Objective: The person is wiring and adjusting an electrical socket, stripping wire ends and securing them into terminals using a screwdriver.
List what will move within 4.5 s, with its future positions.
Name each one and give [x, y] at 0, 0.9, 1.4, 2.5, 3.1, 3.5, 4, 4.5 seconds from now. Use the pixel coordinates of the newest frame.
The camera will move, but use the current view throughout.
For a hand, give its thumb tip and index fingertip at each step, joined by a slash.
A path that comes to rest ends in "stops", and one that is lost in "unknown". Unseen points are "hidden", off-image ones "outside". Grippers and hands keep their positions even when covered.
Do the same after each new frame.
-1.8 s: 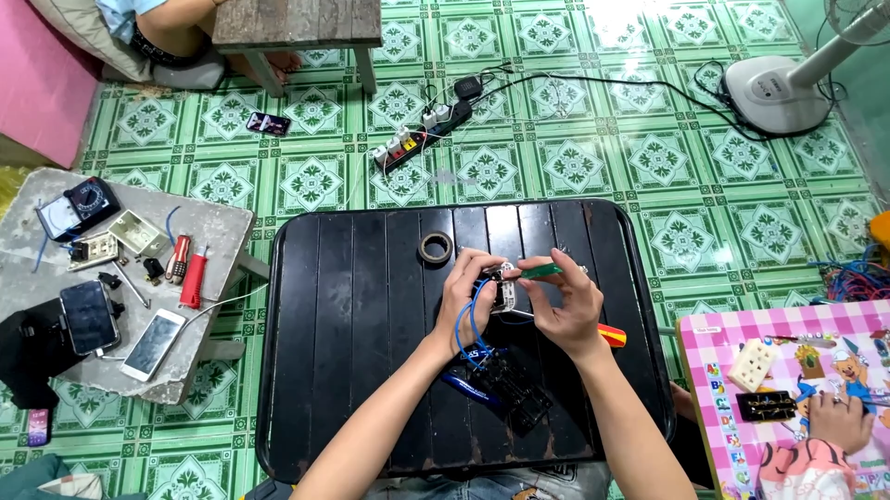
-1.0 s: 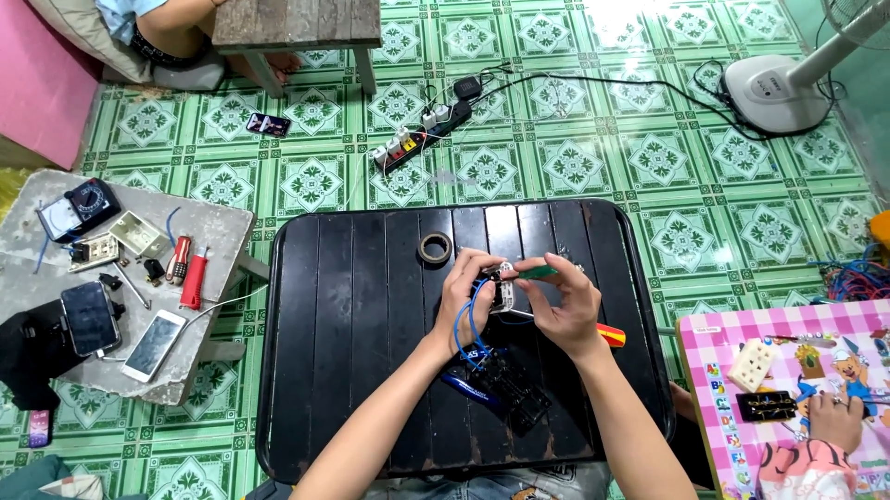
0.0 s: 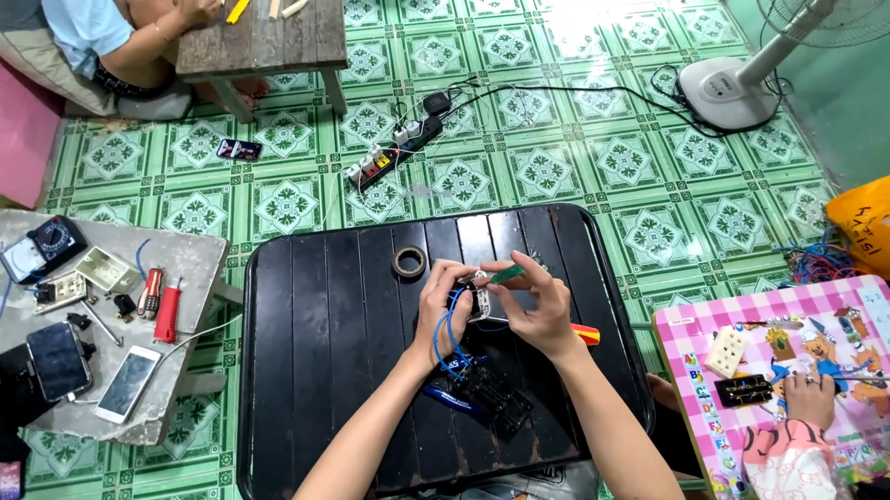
right hand: [491, 283]/[513, 246] [496, 280]/[511, 245] [487, 282]/[512, 251] [508, 277]/[530, 256] [510, 277]/[532, 263] [516, 278]/[536, 269] [496, 284]/[519, 264] [492, 280]/[518, 255]

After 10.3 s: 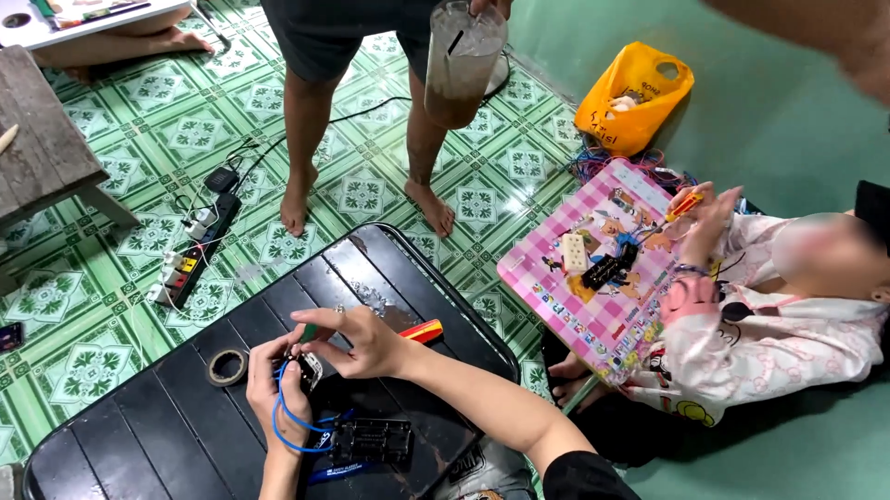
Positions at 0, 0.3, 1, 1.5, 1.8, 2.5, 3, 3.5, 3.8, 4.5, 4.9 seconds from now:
green-handled screwdriver: [306, 335] [308, 333] [304, 337] [311, 346] [317, 346] [317, 350] [318, 348] [321, 343] stops
white and black socket with blue wires: [303, 368] [304, 368] [303, 369] [312, 371] [307, 372] [310, 367] [311, 367] stops
left hand: [295, 368]/[295, 338] [297, 366]/[295, 339] [291, 365]/[292, 338] [293, 365]/[300, 341] [289, 366]/[302, 338] [294, 365]/[302, 339] [302, 363]/[307, 340] stops
right hand: [311, 348]/[295, 317] [308, 349]/[297, 314] [308, 351]/[289, 324] [307, 356]/[295, 326] [310, 357]/[298, 327] [315, 353]/[301, 328] [315, 352]/[302, 330] [318, 347]/[311, 323] [319, 345]/[305, 318] [322, 344]/[313, 309] [320, 351]/[307, 315]

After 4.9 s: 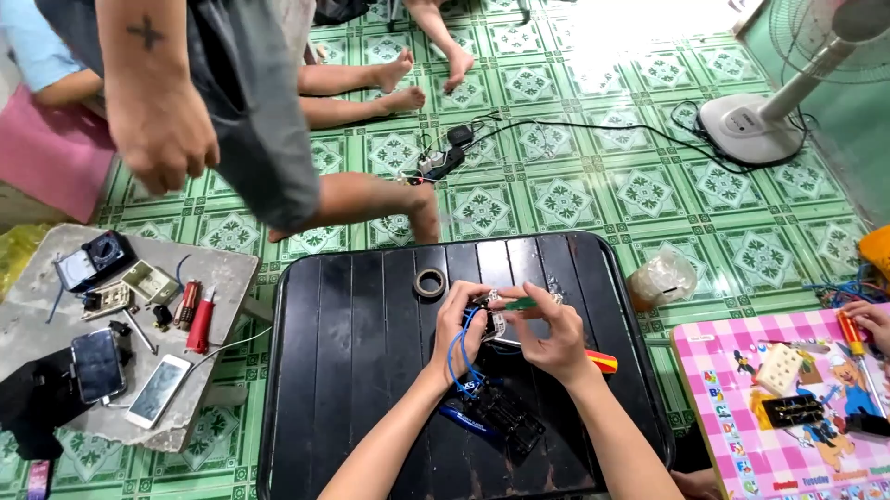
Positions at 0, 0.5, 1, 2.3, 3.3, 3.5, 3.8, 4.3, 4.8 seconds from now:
right hand: [503, 309]/[521, 274] [509, 308]/[524, 280] [506, 314]/[529, 276] [526, 306]/[548, 283] [509, 307]/[532, 278] stops

